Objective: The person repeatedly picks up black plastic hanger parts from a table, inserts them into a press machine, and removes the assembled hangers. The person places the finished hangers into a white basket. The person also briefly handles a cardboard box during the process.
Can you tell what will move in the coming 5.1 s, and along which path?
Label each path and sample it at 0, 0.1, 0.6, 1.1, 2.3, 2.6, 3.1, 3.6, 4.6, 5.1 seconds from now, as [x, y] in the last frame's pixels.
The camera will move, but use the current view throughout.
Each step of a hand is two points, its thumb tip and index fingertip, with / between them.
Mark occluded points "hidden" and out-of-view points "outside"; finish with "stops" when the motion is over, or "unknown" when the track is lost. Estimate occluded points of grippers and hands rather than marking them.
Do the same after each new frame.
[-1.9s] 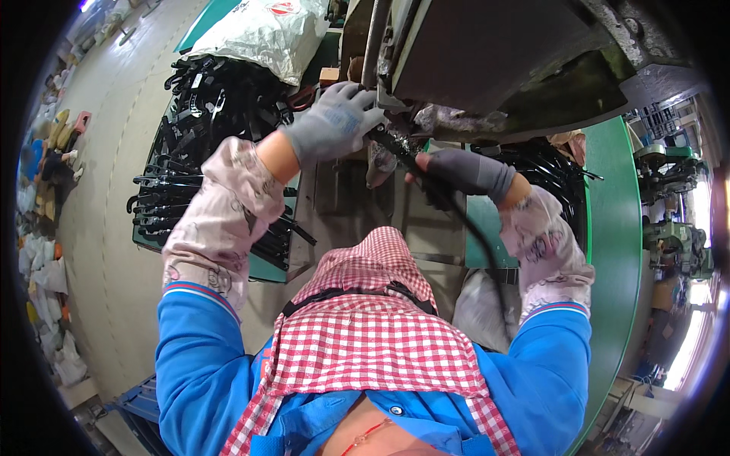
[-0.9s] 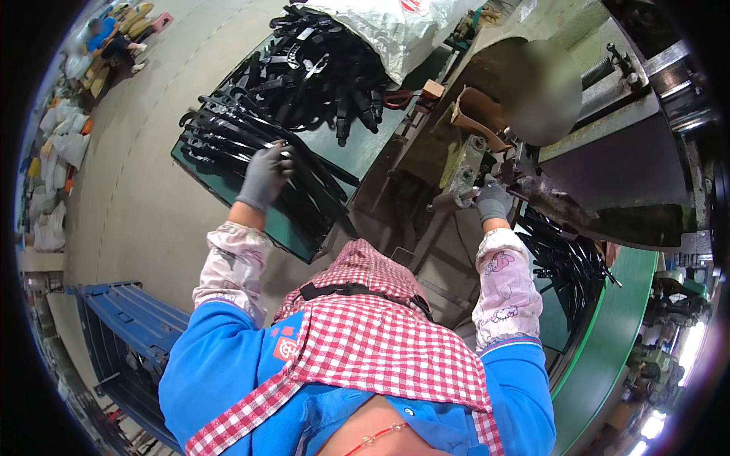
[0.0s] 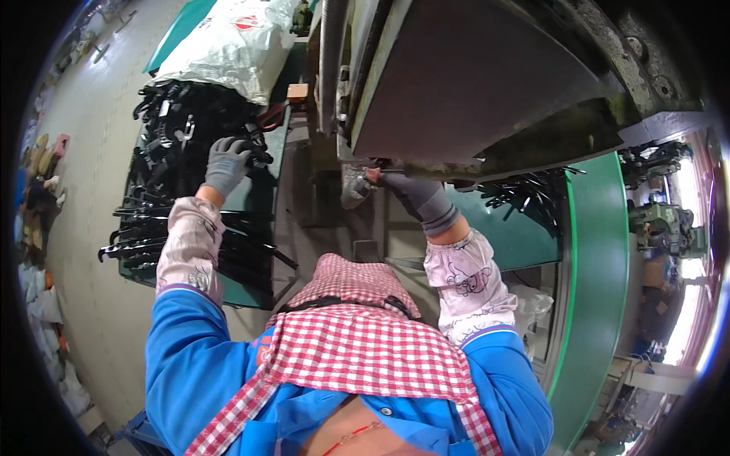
black hooked plastic end piece: [255, 153] [255, 149] [293, 232] [389, 261] [336, 174] [340, 169] [334, 141] [342, 119] hidden hidden
black bent rod: hidden hidden hidden hidden [431, 170] [439, 179] [424, 228] [414, 226] hidden hidden
left hand: [249, 162]/[250, 153] [251, 164]/[249, 149] [288, 233]/[298, 229] [394, 278]/[386, 250] [320, 190]/[326, 159] [328, 183]/[335, 157] [415, 252]/[420, 237] [452, 280]/[454, 275] [250, 162]/[252, 137] [264, 167]/[254, 159]
right hand: [374, 179]/[369, 163] [365, 174]/[358, 159] [395, 166]/[398, 154] [483, 183]/[480, 174] [394, 182]/[398, 151] [389, 188]/[391, 172] [384, 157]/[390, 148] [388, 155]/[395, 149] [370, 178]/[368, 168] [449, 199]/[455, 188]

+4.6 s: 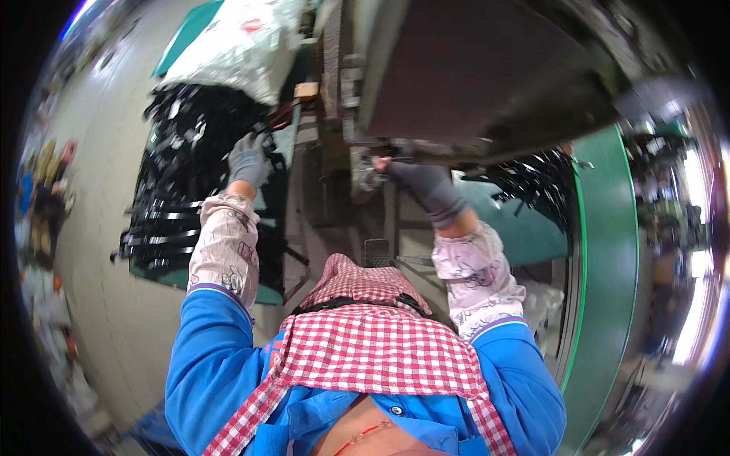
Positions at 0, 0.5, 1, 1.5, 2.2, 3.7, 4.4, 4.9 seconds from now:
black hooked plastic end piece: hidden [263, 149] [353, 245] [365, 231] [347, 186] [354, 121] hidden hidden
black bent rod: hidden hidden hidden [473, 199] [442, 178] [429, 221] hidden hidden
left hand: [262, 160]/[263, 135] [275, 165]/[265, 157] [369, 261]/[357, 242] [376, 252]/[371, 215] [342, 202]/[343, 171] [455, 251]/[462, 247] [201, 265]/[200, 262] [196, 258]/[206, 256]
right hand: [382, 172]/[379, 162] [458, 195]/[464, 184] [475, 182]/[474, 173] [445, 214]/[449, 192] [401, 192]/[414, 173] [391, 230]/[382, 229] [236, 211]/[241, 188] [208, 254]/[213, 234]

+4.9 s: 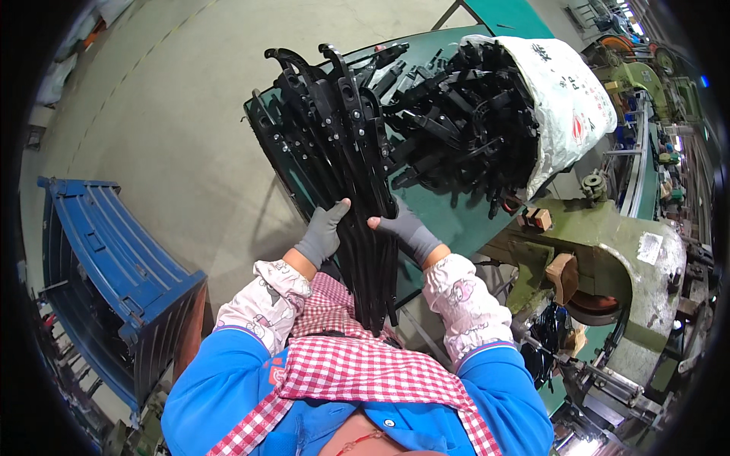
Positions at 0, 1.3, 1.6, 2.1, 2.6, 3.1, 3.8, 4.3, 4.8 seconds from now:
bundle of black hooked rods: [356, 182] [253, 451] [266, 441] [287, 423] [285, 429] hidden hidden hidden hidden
black hooked plastic end piece: hidden hidden hidden hidden hidden hidden [330, 119] [316, 101] [386, 232]
left hand: [347, 201]/[349, 203] outside/[253, 454] [266, 452]/[263, 449] [283, 429]/[282, 427] [290, 413]/[291, 411] [242, 399]/[236, 392] [332, 142]/[309, 114] [321, 119]/[307, 110] [401, 245]/[399, 231]
right hand: [370, 220]/[377, 196] outside/[243, 446] [265, 446]/[251, 433] [282, 428]/[275, 415] [294, 404]/[297, 395] [298, 397]/[298, 389] [521, 311]/[524, 303] [513, 306]/[514, 301] [525, 318]/[524, 311]

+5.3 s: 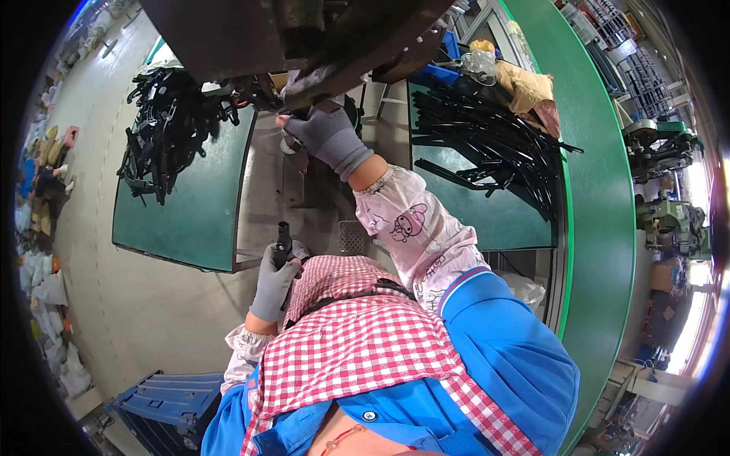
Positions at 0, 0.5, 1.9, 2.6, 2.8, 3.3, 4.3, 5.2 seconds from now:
black hooked plastic end piece: [283, 249] [300, 239] [316, 226] [271, 200] [253, 156] [257, 123] [263, 122] [241, 90]
black bent rod: hidden hidden [439, 225] [378, 184] [360, 148] [371, 133] [381, 144] [345, 181]
left hand: [294, 256]/[292, 246] [303, 252]/[302, 244] [315, 241]/[320, 205] [272, 213]/[272, 181] [260, 171]/[260, 143] [265, 137]/[269, 109] [268, 140]/[275, 116] [364, 222]/[373, 229]
right hand: [278, 130]/[288, 122] [409, 129]/[408, 128] [442, 236]/[442, 220] [354, 193]/[370, 181] [338, 155]/[360, 148] [338, 133]/[368, 139] [343, 135]/[371, 150] [355, 128]/[359, 127]

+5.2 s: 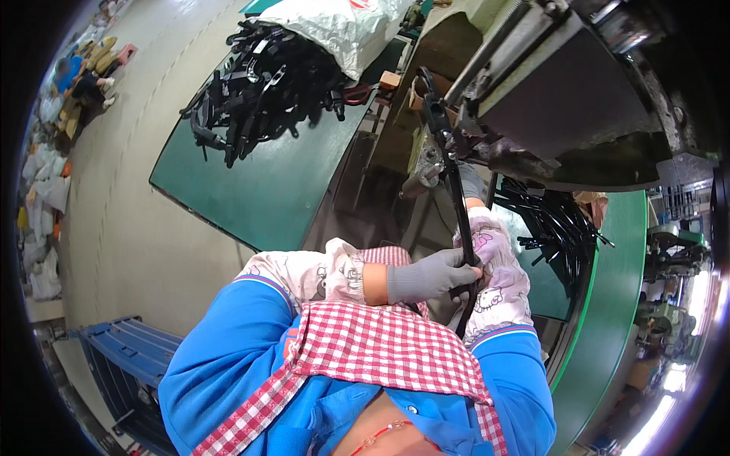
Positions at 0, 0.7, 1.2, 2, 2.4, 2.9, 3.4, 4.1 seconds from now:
black hooked plastic end piece: [436, 116] [228, 191] stops
black bent rod: [464, 228] [279, 203] stops
black hooked plastic end piece: hidden hidden [236, 139] [387, 311] [415, 288] [434, 258] [425, 253] [382, 237]
black bent rod: hidden hidden hidden hidden hidden [564, 275] [510, 279] [468, 249]
left hand: [475, 271]/[475, 277] [240, 147]/[235, 130] [234, 151]/[224, 136] [394, 323]/[395, 303] [426, 297]/[416, 284] [439, 279]/[438, 258] [416, 270]/[435, 242] [376, 251]/[383, 222]
right hand: [452, 171]/[453, 170] [450, 173]/[456, 171] [444, 166]/[440, 160] [517, 200]/[531, 190] [509, 202]/[519, 200] [542, 288]/[563, 278] [532, 294]/[531, 288] [456, 255]/[468, 235]

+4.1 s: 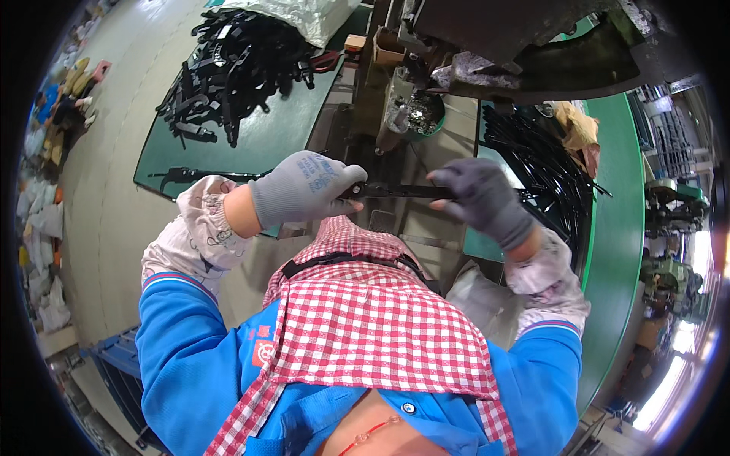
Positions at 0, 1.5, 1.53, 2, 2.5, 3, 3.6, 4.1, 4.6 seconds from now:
black hooked plastic end piece: [354, 189] [395, 96] [396, 96] [395, 100] [400, 84] [208, 106] [195, 140] [186, 140] [186, 140]
black bent rod: [447, 193] [463, 146] [464, 148] [462, 154] [441, 181] [300, 156] [254, 163] [276, 149] [276, 149]
black hooked plastic end piece: hidden hidden hidden hidden hidden hidden hidden [241, 115] [243, 142]
left hand: [349, 204]/[353, 174] [381, 110]/[387, 92] [381, 110]/[390, 91] [383, 104]/[383, 90] [455, 182]/[460, 188] [325, 175]/[332, 171] [225, 151]/[214, 152] [230, 133]/[239, 112] [256, 140]/[251, 134]
right hand: [435, 200]/[446, 178] [417, 128]/[433, 134] [419, 128]/[431, 140] [416, 135]/[428, 134] [418, 118]/[426, 117] [433, 123]/[433, 117] [435, 120]/[443, 116] [405, 120]/[406, 115] [455, 124]/[458, 113]

